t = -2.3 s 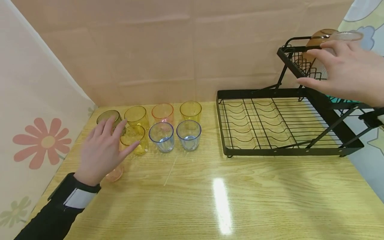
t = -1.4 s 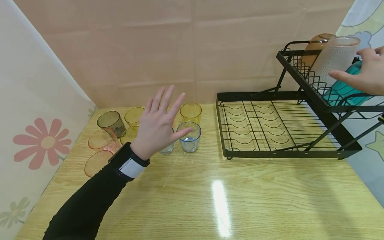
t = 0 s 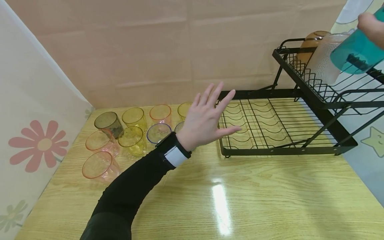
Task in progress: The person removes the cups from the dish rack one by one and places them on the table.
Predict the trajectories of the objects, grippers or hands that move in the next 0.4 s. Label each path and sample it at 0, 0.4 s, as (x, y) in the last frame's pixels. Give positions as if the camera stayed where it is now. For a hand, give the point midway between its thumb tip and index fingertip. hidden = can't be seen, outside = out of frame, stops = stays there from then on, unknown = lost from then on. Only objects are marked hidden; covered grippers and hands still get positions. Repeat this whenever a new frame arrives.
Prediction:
left hand: (242, 110) (254, 108)

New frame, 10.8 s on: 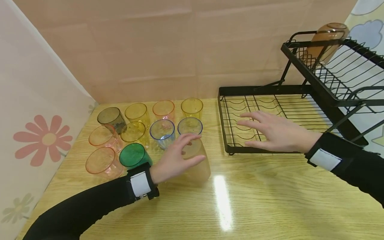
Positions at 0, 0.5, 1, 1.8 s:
frosted pale pink cup: (194, 160) (172, 158) (168, 157) (166, 157)
left hand: (206, 148) (185, 151) (179, 152) (177, 134)
right hand: (245, 134) (244, 120) (242, 107) (248, 74)

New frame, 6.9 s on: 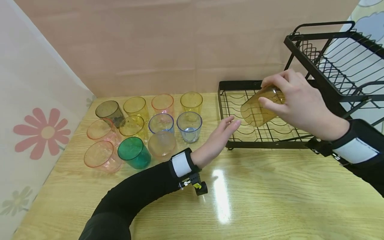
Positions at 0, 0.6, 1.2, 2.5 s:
amber brown cup: (263, 107) (228, 115) (210, 120) (200, 152)
left hand: (241, 118) (208, 113) (199, 107) (213, 150)
right hand: (267, 92) (236, 102) (219, 113) (237, 151)

